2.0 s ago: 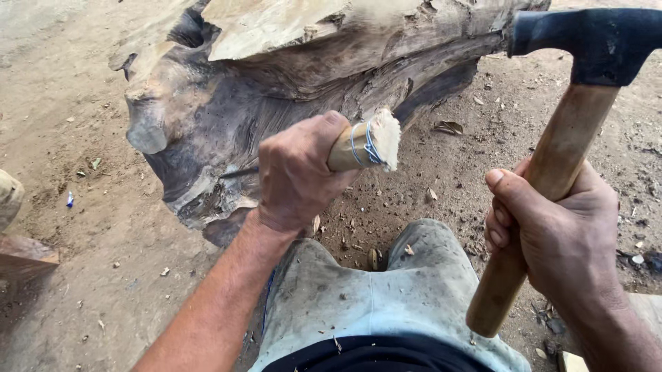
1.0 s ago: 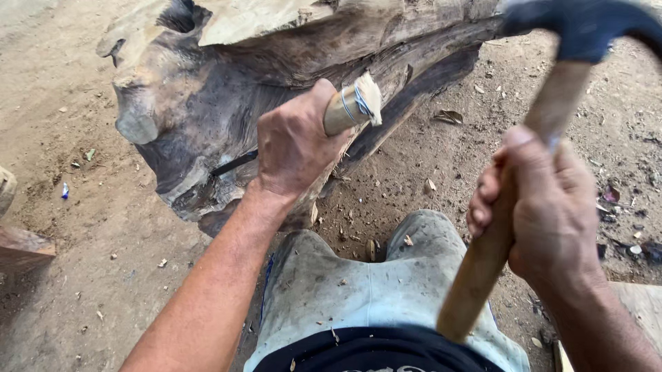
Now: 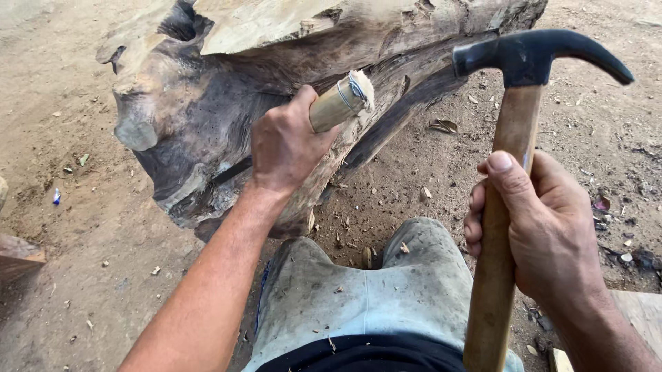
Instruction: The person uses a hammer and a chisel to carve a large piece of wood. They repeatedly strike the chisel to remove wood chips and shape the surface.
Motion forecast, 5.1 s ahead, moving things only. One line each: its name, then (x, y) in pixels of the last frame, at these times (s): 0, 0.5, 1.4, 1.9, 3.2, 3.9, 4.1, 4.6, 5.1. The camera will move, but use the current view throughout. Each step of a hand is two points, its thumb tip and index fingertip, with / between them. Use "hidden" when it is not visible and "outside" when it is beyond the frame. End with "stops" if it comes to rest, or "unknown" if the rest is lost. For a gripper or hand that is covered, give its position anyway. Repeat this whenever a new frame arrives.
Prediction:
claw hammer with wooden handle: (509, 191) (504, 166) (464, 217) (506, 180) (508, 234) (531, 218) (533, 211) (511, 146) (462, 176)
wood chisel with wire-wrapped handle: (295, 134) (300, 137) (296, 148) (301, 148) (298, 159) (305, 140) (300, 146) (288, 132) (284, 128)
left hand: (339, 111)/(316, 107) (340, 121)/(326, 112) (351, 145)/(330, 108) (355, 145)/(331, 109) (332, 146)/(326, 133) (350, 127)/(336, 110) (350, 137)/(331, 110) (335, 102)/(313, 96) (321, 97)/(306, 87)
right hand: (512, 170)/(498, 183) (519, 99)/(493, 108) (441, 149)/(430, 151) (503, 120)/(491, 130) (496, 204)/(497, 181) (525, 195)/(515, 207) (528, 182)/(518, 194) (510, 139)/(499, 150) (422, 138)/(425, 164)

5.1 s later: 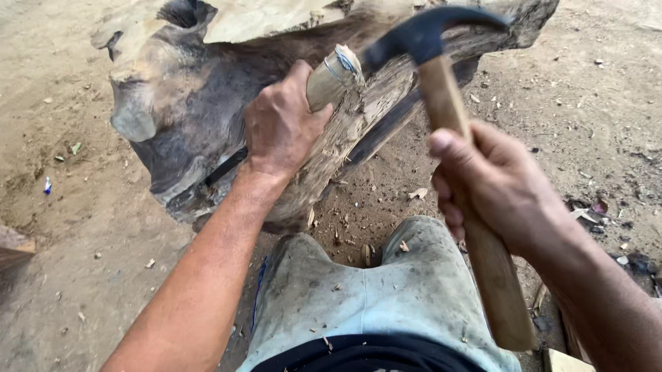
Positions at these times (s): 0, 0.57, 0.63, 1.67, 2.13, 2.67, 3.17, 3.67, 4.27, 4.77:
claw hammer with wooden handle: (468, 176) (453, 204) (478, 206) (394, 108) (417, 58) (421, 54) (398, 56) (402, 81) (564, 132) (571, 168)
wood chisel with wire-wrapped handle: (286, 122) (292, 139) (296, 146) (130, 104) (150, 110) (112, 116) (140, 99) (143, 146) (320, 130) (343, 138)
left hand: (324, 92)/(309, 80) (343, 123)/(328, 112) (342, 133)/(331, 122) (125, 69)/(100, 46) (159, 80)/(94, 27) (83, 26)/(109, 71) (136, 50)/(115, 30) (150, 76)/(127, 46) (362, 113)/(341, 97) (390, 121)/(373, 111)
right hand: (429, 136)/(430, 163) (453, 158)/(447, 171) (451, 171)/(447, 185) (346, 25)/(346, 54) outside/(320, 35) outside outside/(336, 12) outside/(350, 40) (545, 108)/(538, 144) (570, 118)/(555, 128)

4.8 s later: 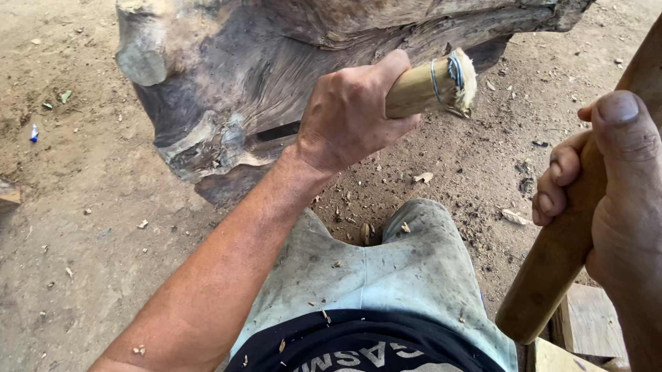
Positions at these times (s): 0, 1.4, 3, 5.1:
claw hammer with wooden handle: (605, 160) (551, 174) (628, 227) (591, 181)
wood chisel with wire-wrapped handle: (362, 109) (365, 62) (381, 40) hidden
left hand: (414, 96)/(398, 82) (419, 48)/(408, 34) (464, 10)/(424, 36) unknown
right hand: (619, 105)/(591, 118) (546, 113)/(534, 137) outside (620, 38)/(589, 69)

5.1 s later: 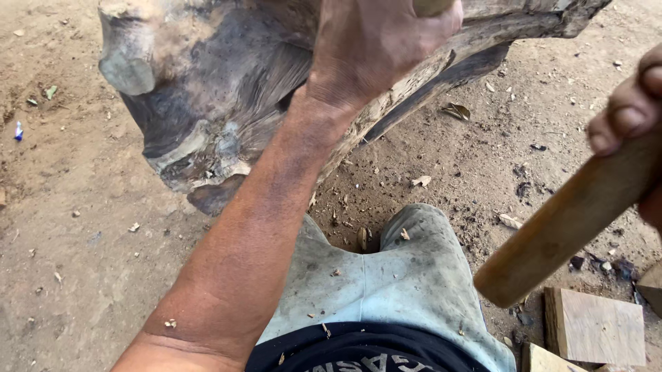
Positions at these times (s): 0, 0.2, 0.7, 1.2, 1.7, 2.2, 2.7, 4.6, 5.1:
claw hammer with wooden handle: (595, 196) (626, 173) (586, 167) (628, 230) (614, 210) (579, 153) (562, 172) (622, 239) (606, 226)
wood chisel with wire-wrapped handle: hidden (371, 59) (375, 63) (382, 50) (359, 48) (366, 64) (358, 70) hidden hidden
right hand: (631, 52)/(596, 80) (623, 67)/(592, 94) (585, 118)/(569, 136) outside (613, 104)/(583, 106) (582, 72)/(546, 97) (548, 110)/(540, 138) outside outside/(625, 144)

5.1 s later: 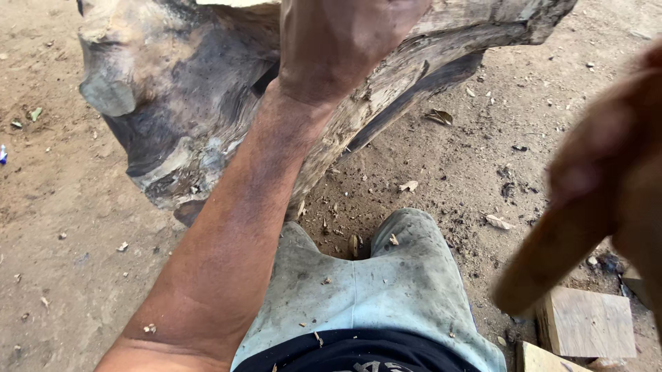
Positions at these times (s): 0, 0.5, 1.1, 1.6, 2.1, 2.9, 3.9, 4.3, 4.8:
claw hammer with wooden handle: (584, 222) (597, 181) (597, 195) (604, 227) (565, 161) (519, 208) (558, 185) (546, 197) (568, 157)
wood chisel with wire-wrapped handle: hidden (345, 45) (368, 46) (341, 40) (358, 47) (333, 84) (357, 80) (353, 92) (351, 53)
right hand: (645, 128)/(596, 142) (631, 109)/(587, 128) (647, 117)/(604, 134) (651, 170)/(650, 159) (591, 101)/(550, 118) (513, 144)/(509, 170) (550, 134)/(525, 152) (541, 142)/(526, 163) (567, 104)/(547, 120)

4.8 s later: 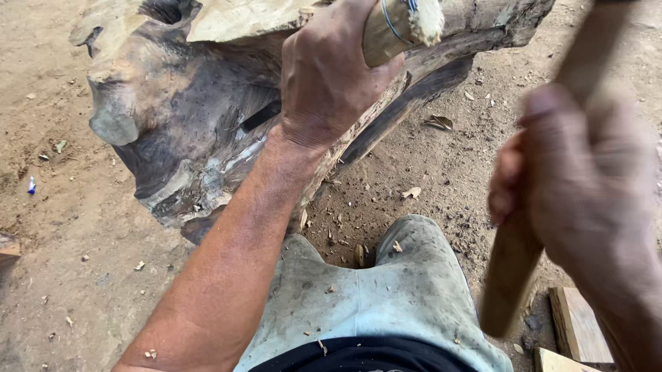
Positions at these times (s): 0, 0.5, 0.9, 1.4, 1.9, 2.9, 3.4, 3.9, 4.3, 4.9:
claw hammer with wooden handle: (551, 155) (577, 194) (527, 191) (551, 168) (556, 178) (490, 219) (517, 211) (516, 175) (506, 167) (469, 144)
wood chisel with wire-wrapped handle: (336, 70) (344, 86) (338, 96) (349, 134) (331, 106) (302, 139) (298, 141) (296, 121) (275, 122) (258, 104)
left hand: (402, 35)/outside (416, 70)/(392, 18) (406, 50)/(391, 56) (404, 100)/(389, 82) (390, 70)/(370, 50) (375, 92)/(353, 93) (362, 101)/(333, 77) (341, 83)/(317, 60) (321, 93)/(293, 64) (299, 68)/(263, 34)
right hand: (543, 104)/(529, 120) (599, 105)/(557, 129) (513, 109)/(508, 135) (567, 113)/(548, 134) (536, 142)/(529, 162) (473, 176)/(477, 195) (490, 181)/(493, 195) (505, 123)/(497, 147) (500, 110)/(492, 135) (437, 72)/(433, 98)

